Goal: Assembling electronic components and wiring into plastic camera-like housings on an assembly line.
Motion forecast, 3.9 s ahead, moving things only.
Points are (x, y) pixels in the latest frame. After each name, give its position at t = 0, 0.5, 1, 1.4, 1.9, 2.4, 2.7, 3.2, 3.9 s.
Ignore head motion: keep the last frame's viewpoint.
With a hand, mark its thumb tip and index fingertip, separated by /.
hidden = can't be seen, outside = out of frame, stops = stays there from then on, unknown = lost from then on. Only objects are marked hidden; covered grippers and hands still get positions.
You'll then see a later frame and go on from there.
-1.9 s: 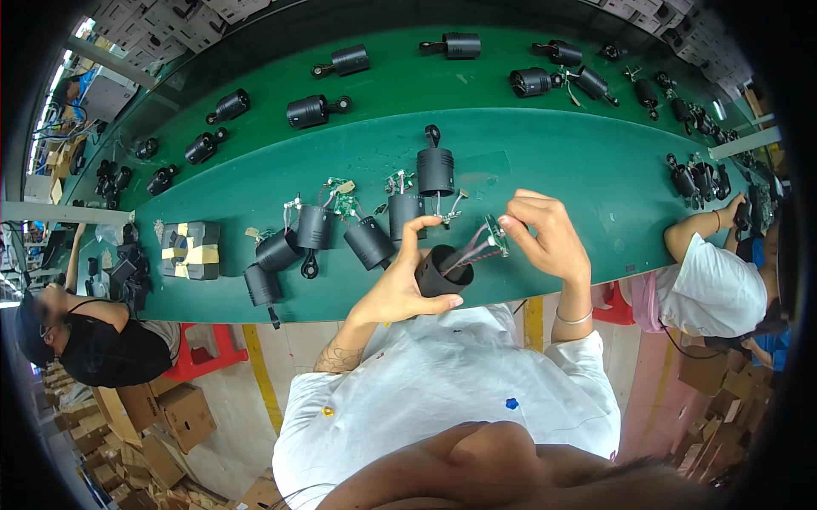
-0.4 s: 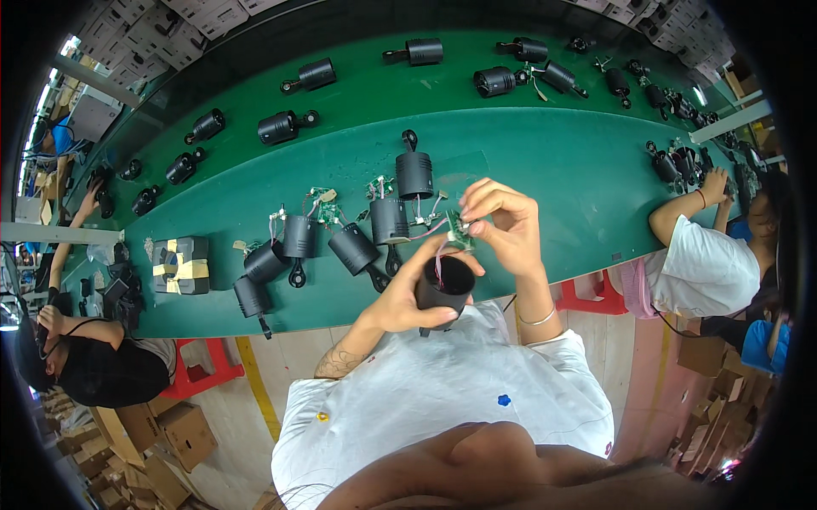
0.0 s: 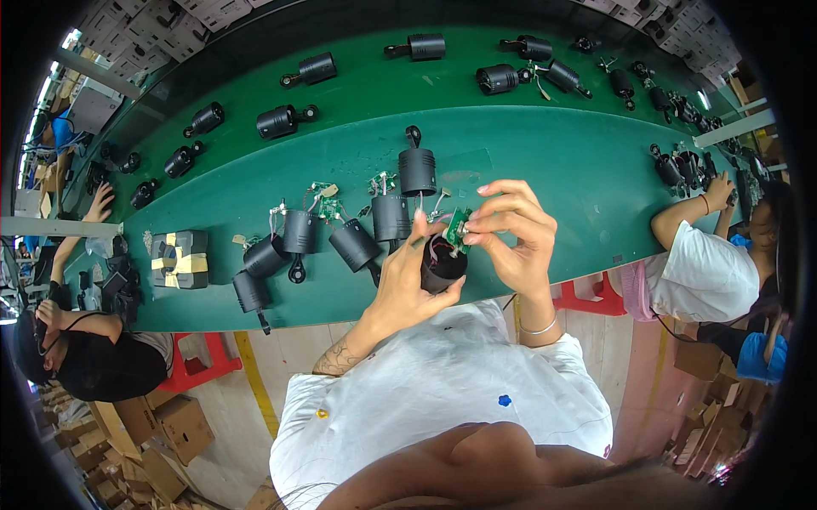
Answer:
black cylindrical housing with wired circuit boards: (442, 264) (448, 253) (449, 279) (447, 271) (436, 262) (433, 258) (429, 255) (415, 257) (418, 245)
left hand: (456, 281)/(428, 210) (467, 292)/(433, 206) (463, 323)/(465, 243) (475, 286)/(455, 227) (464, 254)/(417, 224) (452, 244)/(419, 228) (450, 244)/(412, 222) (431, 243)/(386, 228) (437, 238)/(395, 204)
right hand: (464, 235)/(470, 230) (484, 240)/(492, 234) (483, 237)/(492, 235) (468, 258)/(468, 255) (449, 271)/(443, 269) (443, 268)/(436, 265) (436, 263)/(431, 254) (415, 275)/(407, 227) (418, 261)/(414, 218)

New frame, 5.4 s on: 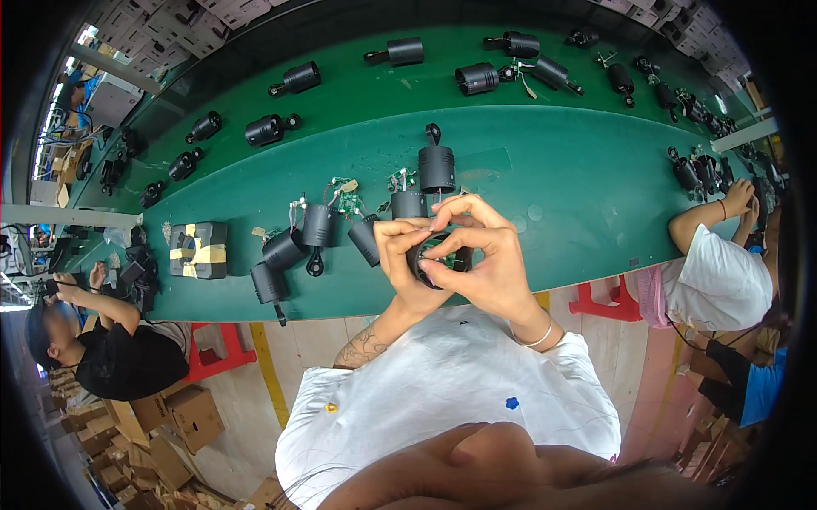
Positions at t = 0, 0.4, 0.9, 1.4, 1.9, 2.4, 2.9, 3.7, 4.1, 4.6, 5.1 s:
black cylindrical housing with wired circuit boards: (439, 260) (441, 263) (436, 250) (438, 246) (441, 244) (452, 240) (440, 241) (569, 86) (565, 85) (563, 86) (559, 89)
black cylindrical housing with wired circuit boards: (550, 73) (550, 73) (550, 73) (550, 73) (550, 73) (550, 73) (550, 73) (550, 73) (550, 73) (506, 75) (470, 154)
left hand: (456, 246)/(427, 231) (464, 251)/(434, 235) (453, 238)/(427, 229) (447, 239)/(428, 225) (452, 242)/(423, 223) (454, 271)/(434, 225) (431, 264)/(412, 211) (253, 313)/(387, 327) (257, 304)/(388, 313) (267, 326)/(389, 340) (464, 198)/(463, 164)
right hand: (429, 271)/(430, 263) (433, 271)/(436, 268) (431, 257)/(437, 213) (423, 264)/(432, 202) (429, 271)/(425, 211) (432, 269)/(423, 223) (424, 266)/(419, 221) (570, 87)/(576, 75) (556, 82)/(561, 73) (539, 87)/(545, 85) (506, 189)/(510, 180)

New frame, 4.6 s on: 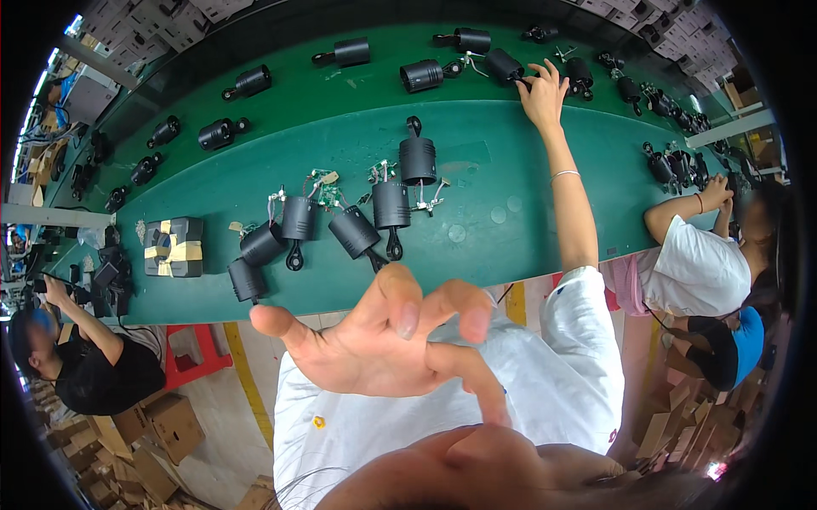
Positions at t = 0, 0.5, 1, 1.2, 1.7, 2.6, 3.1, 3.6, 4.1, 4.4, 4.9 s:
black cylindrical housing with wired circuit boards: (503, 66) (468, 138) (454, 278) (449, 284) (436, 264) (440, 273) (447, 249) (453, 243) (439, 241) (437, 248) (440, 242)
left hand: (262, 314)/(405, 317) (450, 188)/(448, 155) (450, 316)/(478, 261) (440, 325)/(475, 273) (440, 301)/(441, 253) (434, 316)/(446, 237) (460, 291)/(455, 228) (473, 264)/(447, 196) (463, 246)/(388, 200) (456, 244)/(393, 206) (447, 239)/(395, 196)
right hand: (519, 84)/(525, 82) (489, 180)/(494, 172) (481, 195)/(469, 182) (462, 221)/(449, 211) (477, 220)/(484, 223) (457, 220)/(458, 210) (470, 238)/(479, 226) (459, 251)/(464, 240) (449, 262)/(448, 257) (447, 270)/(440, 267) (456, 250)/(441, 247)

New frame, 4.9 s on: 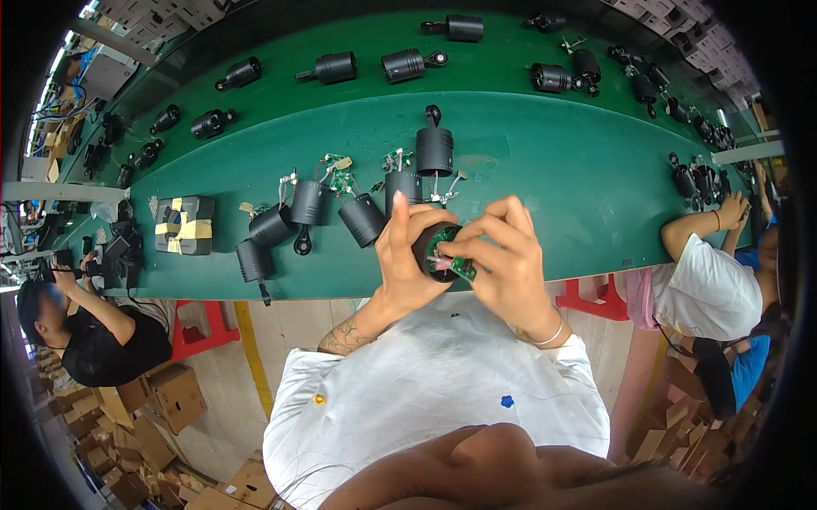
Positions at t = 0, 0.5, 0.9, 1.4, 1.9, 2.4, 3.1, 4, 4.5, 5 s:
black cylindrical housing with wired circuit boards: (440, 251) (438, 246) (440, 248) (433, 233) (443, 220) (441, 244) (443, 244) (443, 232) (438, 231) (456, 89)
left hand: (457, 238)/(401, 193) (452, 240)/(406, 180) (452, 235)/(407, 184) (460, 231)/(398, 171) (454, 228)/(431, 178) (463, 245)/(436, 215) (464, 238)/(440, 213) (455, 227)/(439, 207) (458, 231)/(431, 202) (448, 200)/(418, 166)
right hand: (464, 251)/(448, 247) (454, 250)/(439, 234) (438, 261)/(422, 217) (441, 254)/(441, 211) (455, 243)/(462, 216) (443, 248)/(447, 238) (434, 257)/(444, 256) (427, 244)/(454, 175) (435, 246)/(457, 170) (446, 101)/(463, 66)

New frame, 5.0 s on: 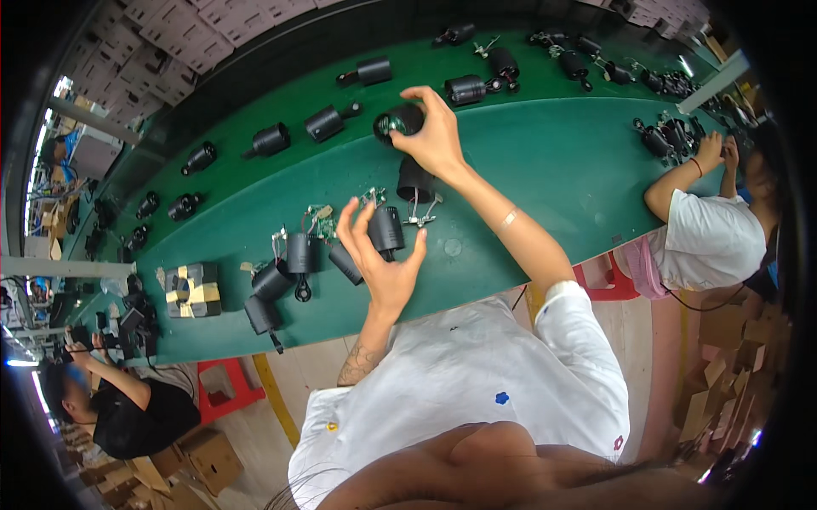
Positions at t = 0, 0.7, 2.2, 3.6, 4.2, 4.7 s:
black cylindrical housing with wired circuit boards: (401, 124) (400, 93) stops
black cylindrical housing with wired circuit boards: (503, 65) (470, 59) (439, 202) (448, 296) (459, 308) (440, 289)
left hand: (415, 229)/(378, 204) (234, 317)/(351, 245) (435, 192)/(428, 163) (435, 342)/(477, 284) (466, 338)/(465, 280) (464, 323)/(449, 260)
right hand: (397, 136)/(404, 99) (471, 66)/(475, 54) (471, 258)/(474, 244) (474, 243)/(482, 231) (466, 240)/(479, 238) (447, 240)/(446, 237)

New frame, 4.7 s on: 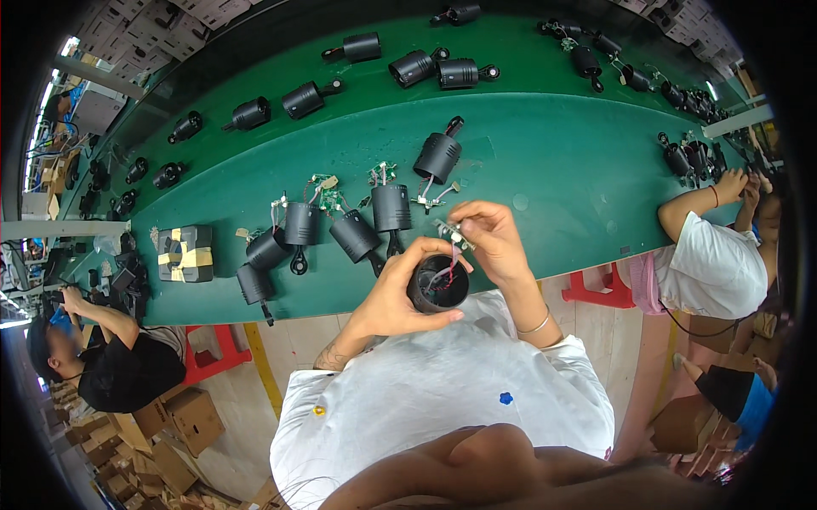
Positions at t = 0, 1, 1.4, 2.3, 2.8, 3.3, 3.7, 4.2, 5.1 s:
black cylindrical housing with wired circuit boards: (438, 284) (423, 269) (445, 262) (435, 259) (435, 247) (436, 254) (430, 253) (425, 256) (422, 248)
left hand: (458, 317)/(450, 250) (447, 300)/(443, 217) (462, 297)/(452, 228) (457, 253)/(427, 209) (456, 250)/(421, 196) (457, 253)/(422, 192) (457, 260)/(411, 186) (460, 265)/(400, 185) (452, 253)/(420, 221)
right hand: (451, 228)/(450, 224) (474, 242)/(479, 233) (471, 241)/(471, 236) (451, 268)/(440, 270) (445, 254)/(437, 251) (435, 267)/(426, 227) (429, 263)/(418, 225) (420, 267)/(413, 225) (427, 253)/(427, 241)

